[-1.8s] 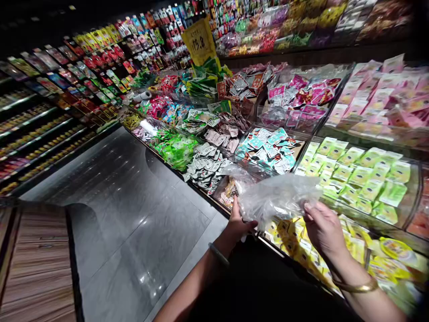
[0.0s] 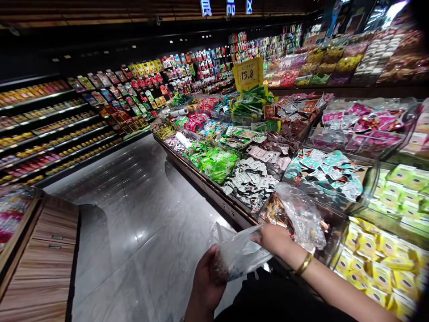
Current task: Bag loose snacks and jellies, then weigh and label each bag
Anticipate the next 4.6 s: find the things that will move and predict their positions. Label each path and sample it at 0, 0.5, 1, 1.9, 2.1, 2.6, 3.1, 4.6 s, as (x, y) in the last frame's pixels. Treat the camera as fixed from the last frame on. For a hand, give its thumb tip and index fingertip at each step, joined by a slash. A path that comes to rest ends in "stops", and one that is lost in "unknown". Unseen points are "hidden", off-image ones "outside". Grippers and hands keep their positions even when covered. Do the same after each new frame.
clear plastic bag: (238, 251) (225, 220) (228, 184) (220, 167) (214, 169) (218, 170) (219, 164) (215, 164)
bunch of white and black snack packets: hidden hidden (246, 161) (231, 157) (220, 170) (220, 167) (219, 165) (215, 167)
left hand: (219, 246)/(216, 249) (207, 210)/(207, 204) (214, 178)/(213, 177) (211, 161)/(215, 161) (207, 162)/(209, 160) (207, 160)/(210, 157) (209, 156)/(211, 156) (204, 160)/(207, 153)

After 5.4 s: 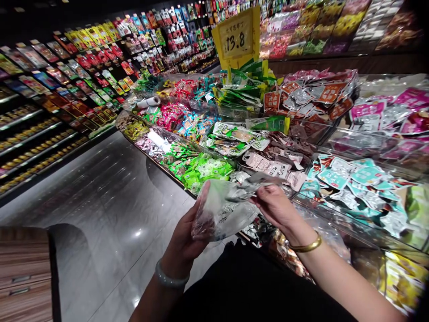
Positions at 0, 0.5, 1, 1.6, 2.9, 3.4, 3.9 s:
clear plastic bag: (223, 211) (224, 218) (245, 237) (279, 284) hidden outside outside
bunch of white and black snack packets: (245, 190) (230, 210) (252, 224) (284, 271) hidden outside outside
brown snack packet: hidden hidden hidden hidden (300, 244) (374, 295) outside
left hand: (204, 199)/(212, 189) (206, 203)/(208, 187) (222, 222)/(216, 205) (246, 264)/(241, 238) unknown
right hand: (254, 187)/(249, 190) (237, 209)/(237, 207) (296, 222)/(291, 223) (309, 245)/(303, 241) (302, 251)/(302, 242) (395, 297)/(370, 271) (339, 292)/(331, 297)

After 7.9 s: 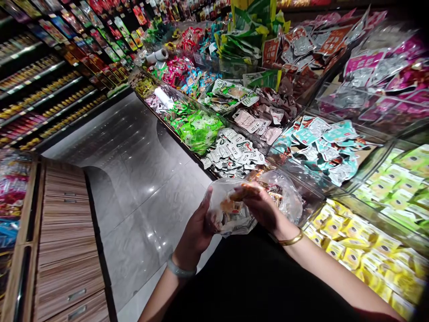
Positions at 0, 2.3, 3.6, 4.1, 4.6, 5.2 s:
clear plastic bag: (232, 207) (224, 208) (252, 217) (254, 208) (255, 203) (255, 202)
orange-brown snack packet: (233, 202) (224, 205) hidden hidden hidden hidden
orange and white snack packet: hidden (260, 190) hidden (251, 200) (254, 199) (250, 202)
left hand: (213, 197)/(219, 188) (205, 204)/(203, 193) (230, 204)/(228, 192) (238, 198)/(234, 186) (218, 191)/(221, 184) (215, 187)/(220, 179)
right hand: (244, 200)/(243, 190) (257, 196)/(264, 200) unknown

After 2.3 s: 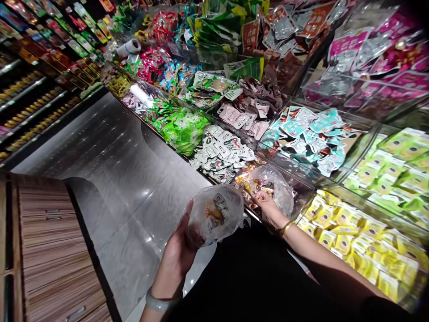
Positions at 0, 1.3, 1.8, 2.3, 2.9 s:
clear plastic bag: (214, 216) (244, 226) (245, 214) stops
orange and white snack packet: (252, 190) hidden (243, 203) (244, 207) (240, 211)
left hand: (193, 215)/(191, 202) (218, 217)/(216, 200) (226, 210)/(222, 194) (202, 205)/(207, 194) (198, 201)/(205, 188)

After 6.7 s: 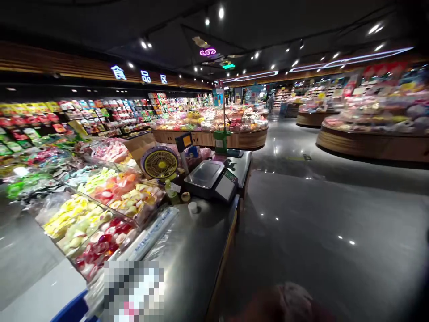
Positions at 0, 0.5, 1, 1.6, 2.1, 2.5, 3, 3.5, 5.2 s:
clear plastic bag: (295, 302) (275, 203) (268, 190) (236, 160) (213, 162) stops
left hand: outside/(306, 316) (281, 207)/(279, 212) (274, 189)/(269, 188) (229, 155)/(230, 156) (210, 159)/(210, 159) (212, 163)/(206, 160) (223, 165)/(217, 163) (224, 165)/(219, 162) (223, 160)/(220, 158)

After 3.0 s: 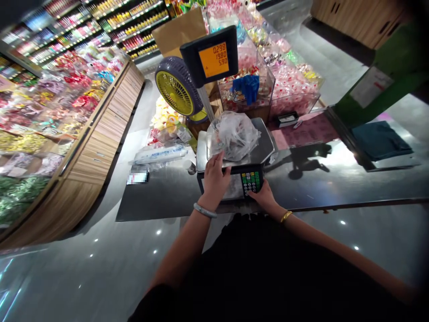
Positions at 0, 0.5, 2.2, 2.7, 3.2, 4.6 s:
left hand: (228, 166)/(225, 152) (230, 169)/(227, 155) (236, 160)/(236, 150) (241, 137)/(211, 118) (219, 125)/(219, 120) unknown
right hand: (248, 191)/(261, 177) (252, 189)/(259, 178) (274, 165)/(277, 157) (269, 176)/(267, 177) (273, 165)/(271, 162) (206, 244)/(206, 236)

